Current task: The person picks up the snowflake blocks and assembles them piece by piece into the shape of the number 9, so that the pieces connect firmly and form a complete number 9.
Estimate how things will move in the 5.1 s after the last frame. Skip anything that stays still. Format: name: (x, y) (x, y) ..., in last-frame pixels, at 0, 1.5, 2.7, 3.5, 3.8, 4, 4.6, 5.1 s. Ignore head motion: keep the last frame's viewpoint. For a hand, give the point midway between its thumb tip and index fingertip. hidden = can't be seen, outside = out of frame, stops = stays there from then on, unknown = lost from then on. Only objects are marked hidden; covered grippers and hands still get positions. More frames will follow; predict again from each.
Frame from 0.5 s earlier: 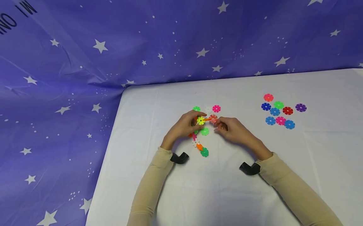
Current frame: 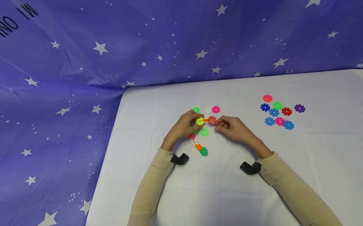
multicolored snowflake block chain: (193, 134) (186, 136) (188, 139) (183, 139) stops
red snowflake block: (212, 120) (202, 122) (204, 125) (194, 121) (194, 122) (194, 122) hidden hidden
light green snowflake block: (204, 132) (213, 127) (210, 126) (201, 122) stops
white snowflake block: hidden (207, 117) (207, 117) (207, 117) (209, 120) (211, 121) (207, 125) (206, 125)
right hand: (215, 128) (213, 127) (210, 128) (208, 119) (207, 121) (210, 122) (205, 125) (204, 125)

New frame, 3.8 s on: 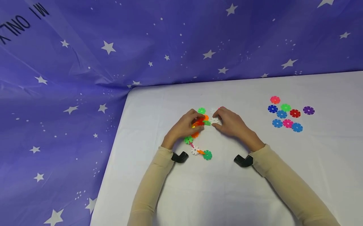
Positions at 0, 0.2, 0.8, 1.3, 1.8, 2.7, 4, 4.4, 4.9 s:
multicolored snowflake block chain: (189, 140) (189, 140) (189, 140) (189, 139) (186, 141) (184, 143) (186, 147) stops
red snowflake block: (200, 122) (200, 122) hidden hidden hidden (186, 121) (189, 122) (188, 122) hidden
light green snowflake block: (207, 123) (207, 123) (207, 123) (207, 124) (200, 121) (191, 120) (193, 122) stops
white snowflake block: (216, 121) (218, 121) (213, 126) (212, 126) (205, 122) (197, 119) (199, 122) stops
orange snowflake block: (196, 134) (196, 134) (196, 134) (196, 134) (196, 134) (198, 135) (207, 121) stops
left hand: (204, 123) (205, 123) (206, 124) (206, 124) (198, 121) (195, 120) (199, 123) stops
right hand: (213, 122) (216, 123) (211, 126) (210, 126) (210, 124) (198, 136) (205, 123) (204, 124) (206, 126)

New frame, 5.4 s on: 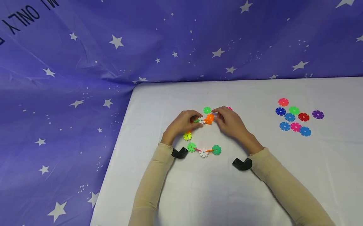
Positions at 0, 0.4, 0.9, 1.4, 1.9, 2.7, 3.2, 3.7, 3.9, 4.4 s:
orange snowflake block: (208, 122) (206, 121) (207, 122) (208, 120) (208, 121) (207, 120) (205, 120) (201, 119) stops
orange snowflake block: (210, 117) (212, 118) (219, 119) (215, 123) (215, 123) (213, 123) (211, 123) (207, 121) stops
light green snowflake block: (207, 110) (207, 110) (207, 110) (207, 110) (207, 110) (207, 110) (207, 110) (207, 110) (208, 112) (216, 116)
right hand: (212, 116) (212, 119) (220, 119) (216, 122) (216, 122) (215, 122) (212, 121) (206, 111) (207, 111) (217, 117)

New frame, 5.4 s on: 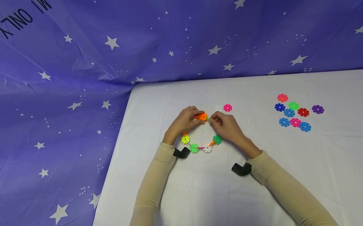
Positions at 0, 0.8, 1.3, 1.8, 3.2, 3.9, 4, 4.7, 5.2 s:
white snowflake block: (218, 108) (218, 108) (218, 108) (218, 108) (218, 108) (218, 108) (218, 108) (220, 112) (221, 117)
right hand: (210, 121) (211, 123) (211, 123) (209, 123) (215, 126) (214, 125) (214, 125) (219, 113) (220, 118)

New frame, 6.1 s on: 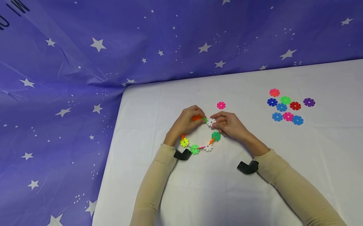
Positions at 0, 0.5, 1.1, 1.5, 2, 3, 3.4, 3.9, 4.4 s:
multicolored snowflake block chain: (195, 149) (195, 149) (197, 150) (199, 149) (199, 149) (203, 147) (204, 148) (204, 147) (209, 147)
light green snowflake block: (205, 119) (205, 119) (205, 119) (202, 117) (201, 117) (198, 115) stops
white snowflake block: (212, 122) (210, 121) (210, 121) (208, 119) (207, 118) (204, 116) stops
pink snowflake block: (221, 105) (221, 105) (221, 105) (221, 105) (223, 108) (211, 117) stops
right hand: (211, 122) (210, 121) (210, 121) (223, 105) (223, 109) (211, 119) stops

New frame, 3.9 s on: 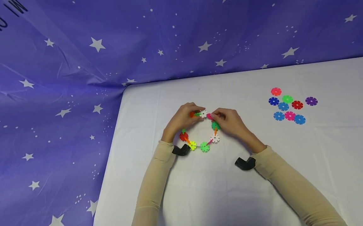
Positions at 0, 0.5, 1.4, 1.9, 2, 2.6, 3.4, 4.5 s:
multicolored snowflake block chain: (205, 147) (209, 147) (213, 148) (214, 149) (214, 149) (216, 149) (217, 148) (199, 140)
red snowflake block: (184, 136) (187, 138) (190, 141) (191, 142) (191, 142) (193, 142) (193, 142) (190, 120)
light green snowflake block: (184, 131) (186, 131) (188, 135) (190, 135) (190, 135) (191, 136) (192, 136) (193, 116)
white snowflake block: hidden hidden (188, 131) (190, 131) (190, 131) (191, 131) (191, 131) (198, 112)
orange snowflake block: hidden hidden hidden hidden hidden hidden (194, 125) (204, 111)
orange snowflake block: (192, 114) (193, 115) (194, 116) (197, 117) (197, 117) (198, 117) (198, 120) (209, 110)
light green snowflake block: (197, 114) (199, 115) (200, 117) (202, 118) (202, 118) (204, 117) (204, 118) (215, 113)
white snowflake block: (203, 114) (204, 115) (206, 117) (208, 118) (207, 118) (209, 116) (210, 118) (220, 118)
pink snowflake block: (209, 116) (209, 116) (211, 117) (213, 117) (213, 117) (214, 116) (215, 119) (221, 123)
left hand: (203, 115) (204, 115) (206, 118) (208, 118) (208, 118) (209, 117) (195, 121) (200, 121)
right hand: (210, 116) (210, 117) (211, 118) (213, 120) (213, 120) (215, 119) (211, 116) (219, 121)

